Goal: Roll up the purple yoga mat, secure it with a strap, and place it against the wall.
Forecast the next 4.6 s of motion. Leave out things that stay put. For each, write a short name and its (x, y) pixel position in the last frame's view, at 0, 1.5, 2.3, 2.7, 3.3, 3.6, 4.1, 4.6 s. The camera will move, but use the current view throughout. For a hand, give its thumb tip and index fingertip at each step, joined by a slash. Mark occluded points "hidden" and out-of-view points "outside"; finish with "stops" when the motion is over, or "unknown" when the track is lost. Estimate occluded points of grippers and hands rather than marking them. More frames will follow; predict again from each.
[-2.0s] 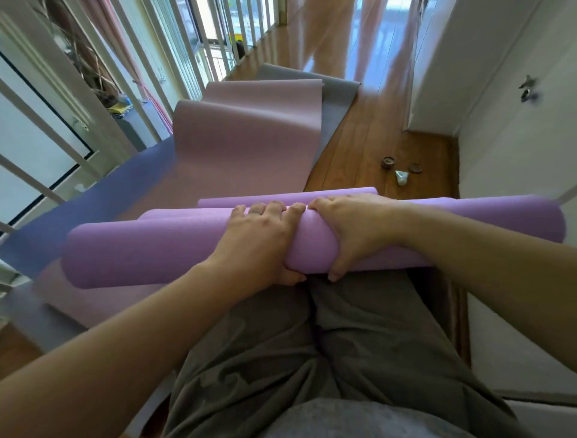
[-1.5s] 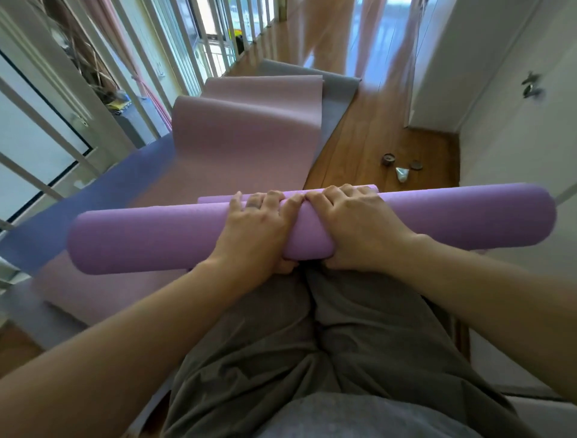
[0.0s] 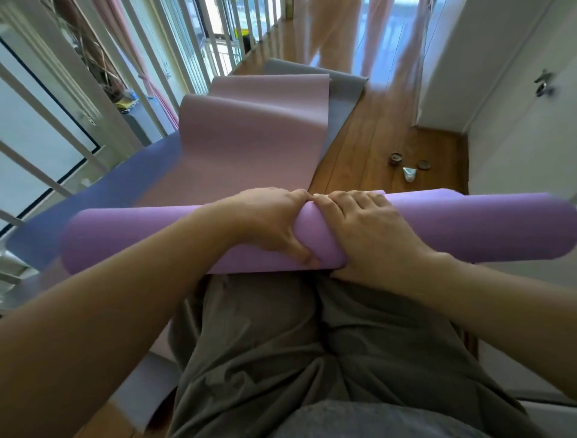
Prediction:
purple yoga mat: (316, 235) (317, 243) (314, 223) (325, 278) (318, 253) (321, 242) (317, 229) (315, 220)
left hand: (319, 262)/(314, 204) (322, 280)/(316, 206) (303, 256)/(303, 178) (318, 320)/(325, 223) (320, 291)/(309, 225) (316, 283)/(312, 197) (304, 267)/(309, 183) (304, 261)/(308, 177)
right hand: (325, 273)/(315, 198) (323, 287)/(311, 204) (323, 255)/(318, 188) (336, 321)/(317, 244) (328, 302)/(310, 216) (329, 287)/(312, 214) (323, 269)/(310, 190) (329, 259)/(311, 177)

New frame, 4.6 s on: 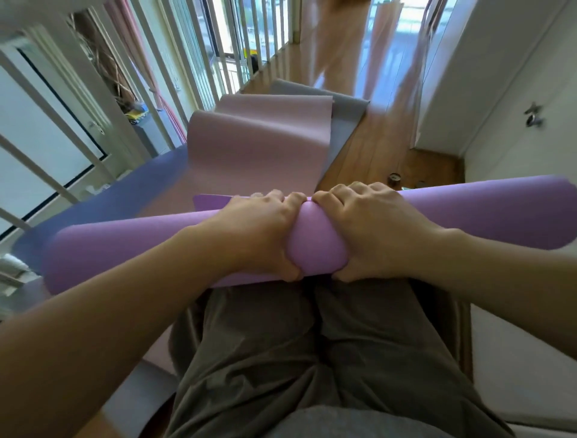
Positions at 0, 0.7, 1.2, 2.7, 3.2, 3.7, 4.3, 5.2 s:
purple yoga mat: (314, 237) (317, 255) (314, 243) (317, 251) (313, 245) (318, 246) (316, 257) (316, 253)
left hand: (303, 275)/(309, 196) (317, 297)/(310, 217) (310, 280)/(308, 202) (312, 264)/(286, 228) (301, 282)/(304, 205) (305, 281)/(297, 215) (304, 299)/(304, 222) (304, 291)/(309, 210)
right hand: (326, 274)/(312, 197) (324, 304)/(305, 224) (322, 287)/(310, 206) (322, 296)/(327, 225) (323, 289)/(315, 210) (329, 283)/(333, 222) (327, 305)/(319, 223) (328, 294)/(317, 214)

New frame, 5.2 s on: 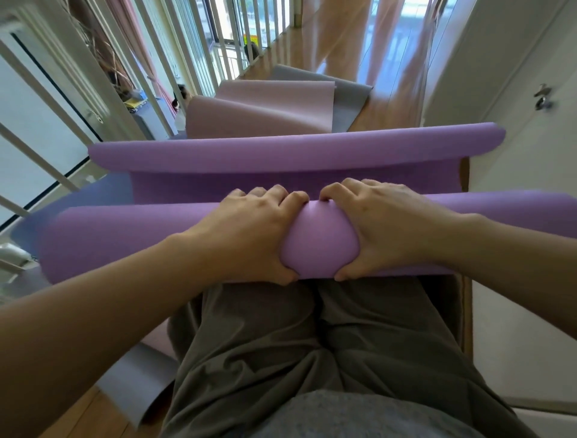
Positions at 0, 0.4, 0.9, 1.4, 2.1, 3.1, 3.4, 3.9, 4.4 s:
purple yoga mat: (317, 235) (316, 226) (313, 220) (312, 217) (299, 222) (322, 218) (327, 207) (326, 202) (331, 185)
left hand: (305, 273)/(311, 191) (303, 261)/(306, 187) (306, 262)/(309, 176) (303, 257)/(329, 173) (299, 262)/(316, 178) (312, 237)/(312, 181) (311, 243)/(307, 168) (317, 232)/(307, 170) (320, 211)/(321, 147)
right hand: (330, 276)/(319, 195) (319, 254)/(317, 193) (305, 191)/(312, 143) (343, 138)/(319, 96) (330, 138)/(301, 102) (363, 141)/(329, 126) (361, 151)/(327, 141) (355, 166)/(340, 152) (329, 217)/(330, 144)

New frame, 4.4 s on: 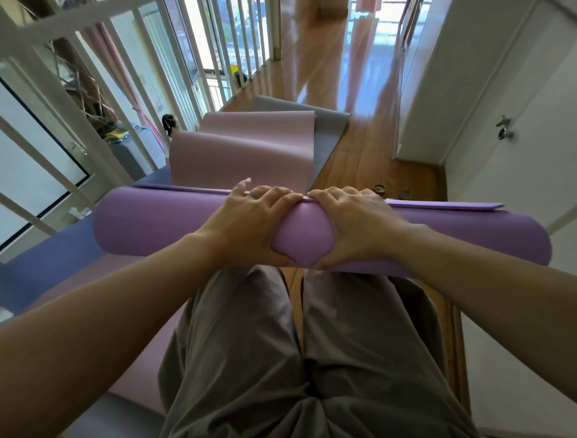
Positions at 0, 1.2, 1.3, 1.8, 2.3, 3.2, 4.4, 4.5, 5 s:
purple yoga mat: (308, 233) (331, 173) (333, 175) (333, 162) (370, 140) (394, 153) (388, 142) (389, 142) (392, 149)
left hand: (299, 260)/(297, 195) (298, 149)/(299, 168) (300, 155)/(303, 167) (306, 116)/(313, 131) (352, 69)/(377, 91) (400, 90)/(401, 97) (408, 62)/(399, 103) (409, 64)/(402, 101) (418, 97)/(419, 89)
right hand: (308, 266)/(306, 191) (359, 160)/(342, 185) (361, 164)/(345, 187) (374, 120)/(359, 135) (429, 61)/(390, 111) (421, 87)/(418, 111) (401, 92)/(397, 115) (405, 86)/(399, 111) (406, 102)/(401, 123)

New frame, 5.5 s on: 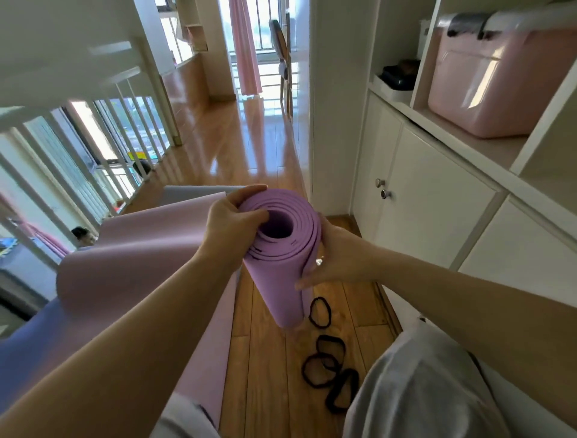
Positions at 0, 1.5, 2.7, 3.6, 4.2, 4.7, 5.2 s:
purple yoga mat: (281, 266) (274, 216) (261, 248) (270, 248) (247, 230) outside outside
black elastic strap: (331, 352) (331, 352) (331, 352) (319, 322) (298, 218) (387, 319) (365, 368)
left hand: (272, 211)/(268, 184) (274, 190)/(286, 170) (277, 278)/(295, 270) (282, 277)/(300, 267) (245, 232)/(242, 199) (279, 365)/(307, 304) (244, 375)/(292, 326)
right hand: (291, 286)/(288, 208) (285, 235)/(283, 202) (309, 287)/(309, 274) (318, 321)/(321, 323) (288, 196)/(286, 199) (303, 305)/(317, 312) (300, 345)/(311, 325)

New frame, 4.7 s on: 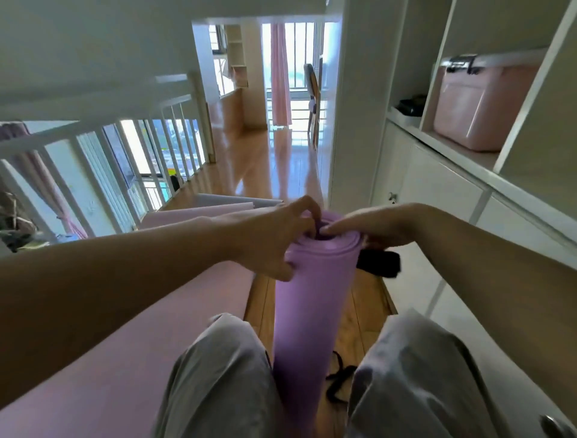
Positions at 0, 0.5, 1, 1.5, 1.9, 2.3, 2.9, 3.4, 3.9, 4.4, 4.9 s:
purple yoga mat: (309, 312) (301, 326) (300, 319) stops
black elastic strap: (379, 262) (360, 305) (359, 298) (362, 259) (315, 215) (314, 242) (319, 234) (313, 213) (308, 284) (300, 309) (303, 316)
left hand: (293, 271)/(318, 234) (266, 285)/(305, 254) (270, 280)/(305, 246) (262, 234)/(283, 211) (302, 211)/(300, 204) (310, 258)/(287, 252) (293, 246)/(277, 252) (261, 222)/(255, 214) (263, 296)/(260, 266) (261, 313)/(256, 298) (282, 304)/(267, 289)
right hand: (314, 234)/(325, 252) (310, 262)/(319, 270) (330, 243)/(324, 272) (338, 237)/(328, 221) (309, 203)/(301, 188) (300, 216)/(324, 244) (333, 233)/(319, 226) (344, 221)/(344, 214) (363, 280)/(340, 241) (343, 299)/(328, 282) (327, 311)/(323, 292)

